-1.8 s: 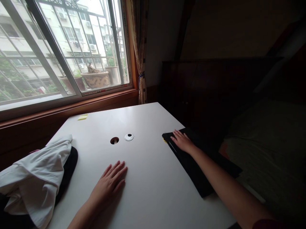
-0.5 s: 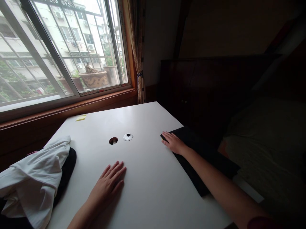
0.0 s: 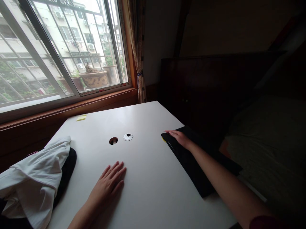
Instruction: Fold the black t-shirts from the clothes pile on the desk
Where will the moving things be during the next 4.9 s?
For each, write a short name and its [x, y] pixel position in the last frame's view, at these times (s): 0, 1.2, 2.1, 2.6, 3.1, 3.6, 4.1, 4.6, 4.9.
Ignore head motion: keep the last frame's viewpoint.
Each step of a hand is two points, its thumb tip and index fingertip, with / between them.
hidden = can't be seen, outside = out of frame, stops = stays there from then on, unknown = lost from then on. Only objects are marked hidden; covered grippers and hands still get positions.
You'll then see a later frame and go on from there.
right hand: [169, 132]/[166, 131] [163, 149]/[160, 139] [212, 136]/[207, 133] [193, 158]/[191, 146] [171, 143]/[169, 135] [165, 147]/[162, 138] [180, 135]/[179, 131] [178, 138]/[176, 133] [171, 151]/[167, 141]

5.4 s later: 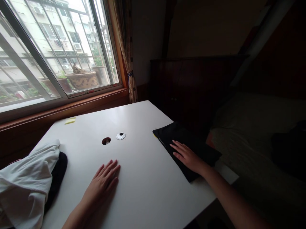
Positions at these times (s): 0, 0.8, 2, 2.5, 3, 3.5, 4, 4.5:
white t-shirt: [27, 183] [27, 183] [27, 183] [27, 183] [27, 183] [20, 190] [36, 182] [108, 189]
left hand: [116, 178]/[121, 166] [116, 178]/[121, 166] [116, 178]/[121, 166] [116, 178]/[121, 166] [112, 176]/[118, 166] [29, 183]/[4, 184] [88, 173]/[96, 168] [151, 222]/[157, 216]
right hand: [174, 154]/[170, 145] [175, 136]/[175, 131] [157, 133]/[153, 130] [172, 127]/[171, 125] [148, 152]/[144, 145] [142, 166]/[135, 161] [142, 166]/[135, 162] [143, 163]/[137, 157]

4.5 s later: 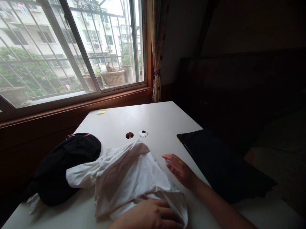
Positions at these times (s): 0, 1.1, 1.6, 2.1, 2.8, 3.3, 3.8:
white t-shirt: [132, 181] [134, 181] [145, 178] [153, 177] [152, 178] [141, 180] [146, 179]
left hand: outside/[182, 228] [107, 166]/[110, 156] [108, 165]/[112, 157] [121, 178]/[126, 164] [111, 173]/[125, 159] [122, 150]/[130, 142] [146, 148]/[153, 141]
right hand: [168, 166]/[162, 159] [140, 193]/[134, 185] [177, 139]/[176, 141] [197, 136]/[196, 133] [180, 148]/[176, 140] [179, 185]/[175, 181] outside/[150, 228]

